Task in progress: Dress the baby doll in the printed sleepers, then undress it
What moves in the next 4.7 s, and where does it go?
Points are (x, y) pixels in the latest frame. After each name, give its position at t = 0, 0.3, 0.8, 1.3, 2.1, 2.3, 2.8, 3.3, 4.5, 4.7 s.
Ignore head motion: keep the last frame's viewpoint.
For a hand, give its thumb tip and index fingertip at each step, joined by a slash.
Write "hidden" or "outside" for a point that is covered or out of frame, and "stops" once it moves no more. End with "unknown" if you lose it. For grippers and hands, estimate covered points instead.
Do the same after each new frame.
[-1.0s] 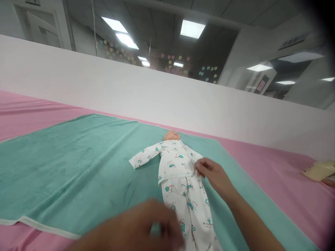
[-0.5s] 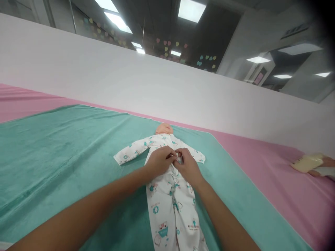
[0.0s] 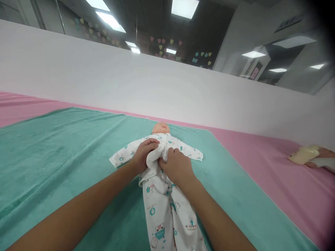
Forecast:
white printed baby pajama top: (162, 152) (161, 156) (164, 159) stops
left hand: (160, 146)/(160, 145) (163, 149)/(162, 149) (169, 152)/(168, 152) (168, 152)/(169, 153) (167, 152)/(168, 153) (167, 152)/(168, 153) (168, 154)/(169, 154) (167, 154)/(169, 154) (164, 159)/(166, 156) (164, 157)/(166, 155)
right hand: (163, 158)/(170, 157) (170, 160)/(173, 165) (172, 157)/(172, 161) (174, 156)/(174, 159) (171, 159)/(170, 162) (171, 158)/(170, 164) (172, 156)/(171, 157) (170, 158)/(172, 157) stops

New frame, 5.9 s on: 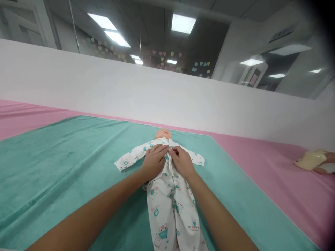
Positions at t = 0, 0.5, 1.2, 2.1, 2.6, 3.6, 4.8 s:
left hand: (162, 156)/(171, 148) (168, 150)/(171, 148) (175, 144)/(173, 147) (174, 144)/(174, 146) (175, 143)/(174, 143) (172, 146)/(172, 144) (175, 146)/(173, 145)
right hand: (171, 150)/(171, 152) (177, 146)/(176, 150) (177, 145)/(176, 150) (178, 149)/(176, 149) (177, 148)/(176, 147) (174, 149)/(174, 147) (175, 149)/(175, 149)

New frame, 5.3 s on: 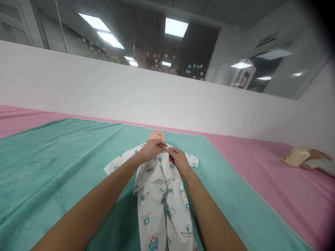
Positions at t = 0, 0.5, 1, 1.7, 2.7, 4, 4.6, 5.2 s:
left hand: (166, 148)/(167, 148) (165, 149)/(166, 147) (166, 148)/(166, 147) (165, 148)/(165, 148) (163, 148)/(162, 144) (155, 148)/(159, 142) (155, 147)/(159, 144) (155, 147)/(159, 145)
right hand: (169, 149)/(167, 153) (169, 152)/(166, 151) (170, 151)/(166, 151) (166, 152)/(166, 150) (168, 149)/(166, 152) (162, 140)/(160, 143) (162, 143)/(159, 144) (160, 142)/(158, 144)

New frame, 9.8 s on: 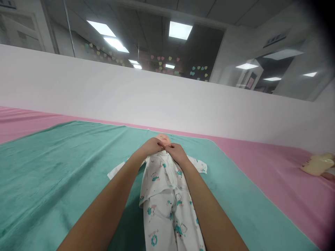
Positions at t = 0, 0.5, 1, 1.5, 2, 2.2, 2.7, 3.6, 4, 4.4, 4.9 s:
left hand: (163, 149)/(163, 152) (160, 147)/(161, 148) (163, 145)/(164, 147) (166, 145)/(166, 146) (166, 146)/(165, 147) (168, 146)/(165, 148) (165, 147)/(163, 146) (167, 145)/(163, 145) stops
right hand: (167, 148)/(168, 152) (167, 149)/(167, 149) (170, 145)/(170, 146) (169, 147)/(167, 146) (167, 149)/(166, 147) (166, 149)/(165, 148) (169, 148)/(165, 145) (166, 149)/(164, 146) (168, 149)/(164, 146) (170, 148)/(166, 146) (170, 147)/(166, 148)

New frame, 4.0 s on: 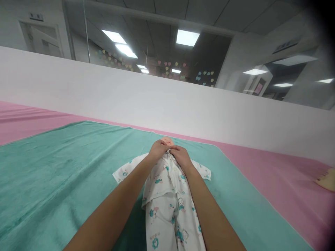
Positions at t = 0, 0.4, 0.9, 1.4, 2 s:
left hand: (170, 149)/(166, 148) (167, 150)/(166, 147) (169, 152)/(168, 146) (164, 148)/(166, 147) (148, 162)/(149, 156)
right hand: (172, 152)/(168, 149) (174, 151)/(170, 149) (174, 151)/(170, 151) (175, 150)/(173, 152) (188, 162)/(188, 161)

